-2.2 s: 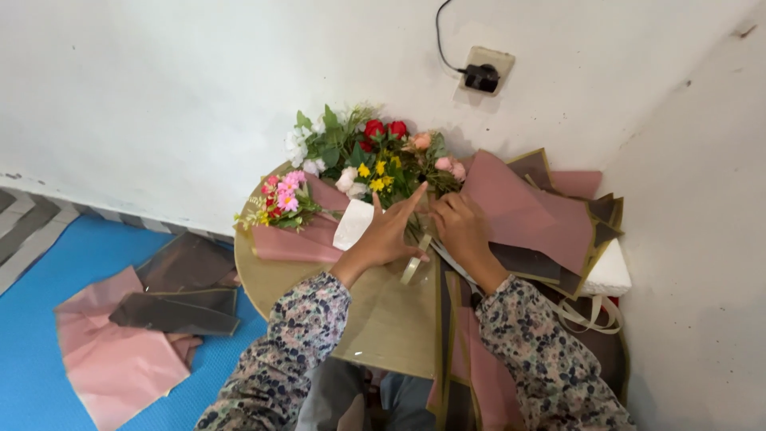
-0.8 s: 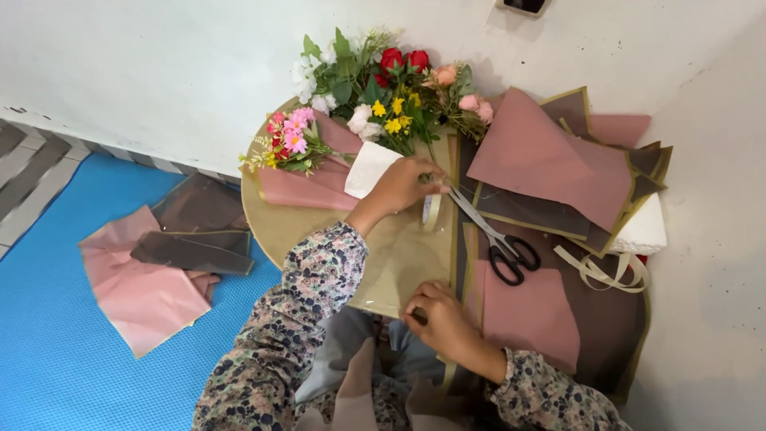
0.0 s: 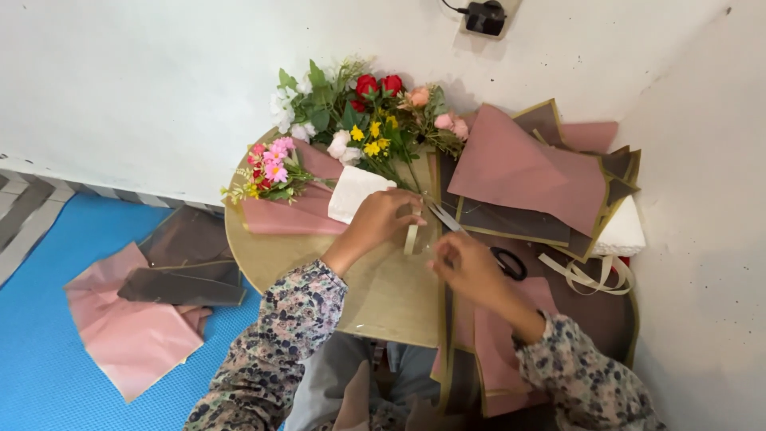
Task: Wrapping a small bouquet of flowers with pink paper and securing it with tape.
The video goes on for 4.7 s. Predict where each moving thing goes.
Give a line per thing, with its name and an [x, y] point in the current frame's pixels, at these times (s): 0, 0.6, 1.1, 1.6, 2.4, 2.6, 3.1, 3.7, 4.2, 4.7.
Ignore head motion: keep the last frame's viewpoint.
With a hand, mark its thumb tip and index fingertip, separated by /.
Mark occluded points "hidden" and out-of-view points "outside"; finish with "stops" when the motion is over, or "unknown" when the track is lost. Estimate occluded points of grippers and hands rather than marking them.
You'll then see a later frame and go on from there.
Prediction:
roll of clear tape: [413, 233] [412, 226] [408, 227] [405, 227] [401, 223] [403, 222] [412, 227] stops
black-handled scissors: [479, 243] [479, 243] [479, 243] [479, 243] [479, 243] [479, 243] [479, 243] [479, 243] [484, 255] [510, 255]
left hand: [425, 222]/[422, 208] [414, 206]/[412, 206] [405, 212]/[401, 207] [395, 231]/[406, 217] [406, 203]/[406, 205] [407, 200]/[402, 203] [426, 194]/[413, 193] [426, 185]/[415, 189] [423, 197]/[415, 194] [412, 195]/[411, 196]
right hand: [433, 268]/[437, 252] [406, 250]/[412, 246] [405, 255]/[409, 251] [401, 250]/[408, 253] [400, 244]/[407, 254] [402, 243]/[409, 254] [417, 212]/[405, 224] [457, 239]/[456, 235] [488, 278]/[499, 263] [538, 295]/[520, 245]

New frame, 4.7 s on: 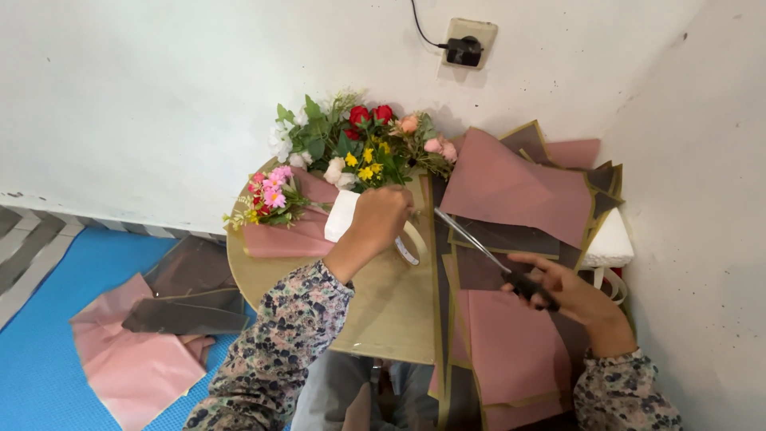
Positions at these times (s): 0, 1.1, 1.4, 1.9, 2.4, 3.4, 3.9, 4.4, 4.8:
black-handled scissors: [500, 265] [458, 250] [458, 253] [457, 254] [457, 254] [445, 253] [451, 252] [445, 250] [444, 250]
left hand: [406, 212]/[406, 213] [404, 217]/[406, 221] [404, 219]/[405, 224] [404, 222]/[405, 225] [410, 221]/[412, 225] [331, 282]/[330, 283] [331, 363]/[329, 363] [342, 350]/[334, 346] [339, 350]/[342, 334]
right hand: [529, 302]/[511, 256] [475, 274]/[470, 245] [476, 277]/[468, 249] [469, 278]/[466, 249] stops

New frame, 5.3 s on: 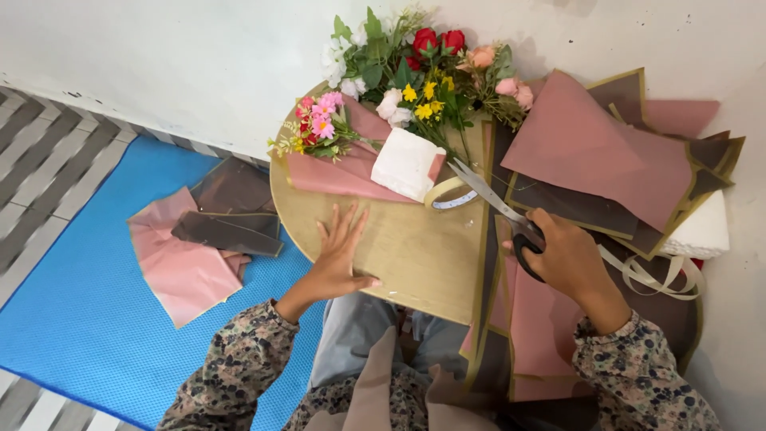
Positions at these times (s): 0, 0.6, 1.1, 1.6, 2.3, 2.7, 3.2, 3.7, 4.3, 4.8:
roll of clear tape: [451, 193] [454, 190] [465, 185] [458, 194] [451, 200] [450, 202] [451, 201] [455, 199] [452, 200] [447, 197]
black-handled scissors: [509, 213] [505, 212] [521, 190] [488, 164] [477, 164] [486, 166] [469, 172] [476, 167] [473, 166] [468, 169]
left hand: [381, 288]/[370, 210] [448, 203]/[444, 176] [467, 209]/[469, 163] [464, 207]/[475, 174] [457, 176]/[460, 174] [448, 189]/[452, 173] [445, 199]/[457, 181] [459, 187]/[462, 175] [464, 176]/[460, 175] [465, 170]/[461, 170]
right hand: [522, 250]/[528, 220] [504, 248]/[519, 220] [499, 213]/[519, 183] [470, 188]/[488, 153] [459, 189]/[481, 154] [456, 194]/[478, 158] [448, 201]/[473, 159] [451, 197]/[477, 156] [450, 197]/[474, 156] [445, 206]/[473, 160]

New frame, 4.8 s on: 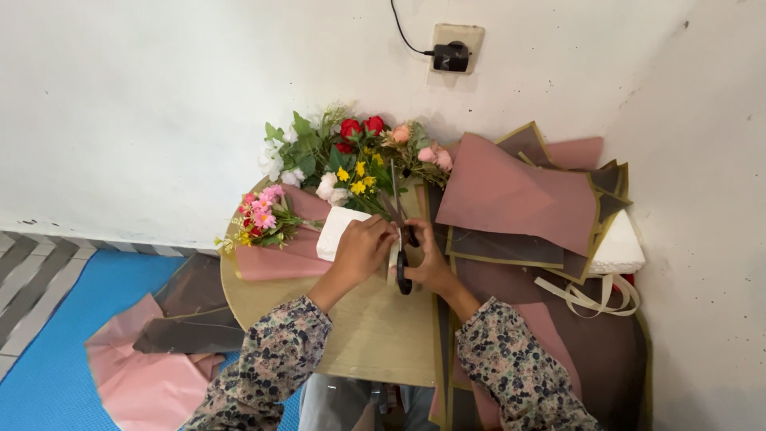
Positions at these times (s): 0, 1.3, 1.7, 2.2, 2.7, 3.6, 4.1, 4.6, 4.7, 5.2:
black-handled scissors: [401, 232] [463, 266] [451, 262] stops
left hand: [397, 235]/[393, 235] [394, 228]/[394, 229] [394, 234]/[394, 235] [398, 233]/[397, 236] [387, 241]/[386, 240] [318, 387]/[314, 368] [313, 368]/[316, 377] [316, 369]/[295, 328] [315, 368]/[283, 331] [313, 368]/[252, 347]
right hand: [387, 270]/[405, 224] [471, 301]/[479, 266] [469, 290]/[463, 261] [478, 284]/[467, 258] [477, 288]/[471, 265] [478, 289]/[474, 264] [465, 285]/[476, 266] stops

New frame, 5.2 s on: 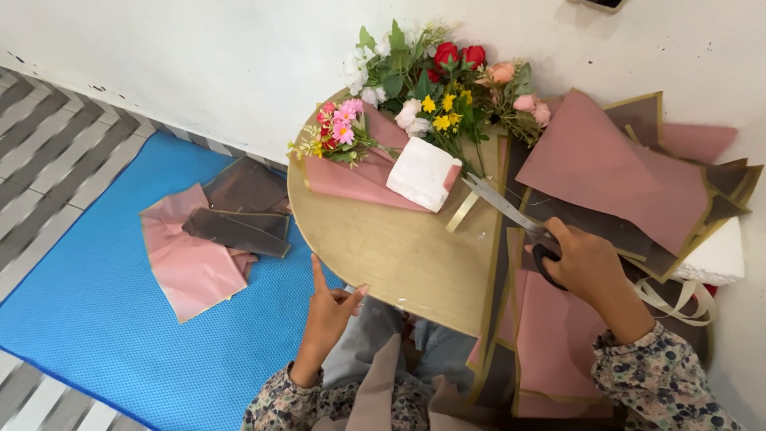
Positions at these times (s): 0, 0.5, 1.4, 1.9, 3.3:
roll of clear tape: [462, 211] [462, 211] [482, 144] [496, 144] [496, 144]
black-handled scissors: [528, 225] [525, 227] [525, 267] stops
folded pink wrapping sheet: [610, 170] [610, 170] [610, 170] [614, 170] [686, 122]
dark gold-edged wrapping sheet: [596, 227] [596, 227] [596, 227] [596, 227] [658, 202]
left hand: [366, 290]/[309, 255] [478, 235]/[453, 199] [502, 155]/[503, 155] [599, 202]/[620, 194] [688, 97]/[704, 83]
right hand: [533, 252]/[551, 236] [543, 264]/[547, 235] [567, 266]/[582, 241] [633, 233]/[641, 217] [741, 179]/[743, 183]

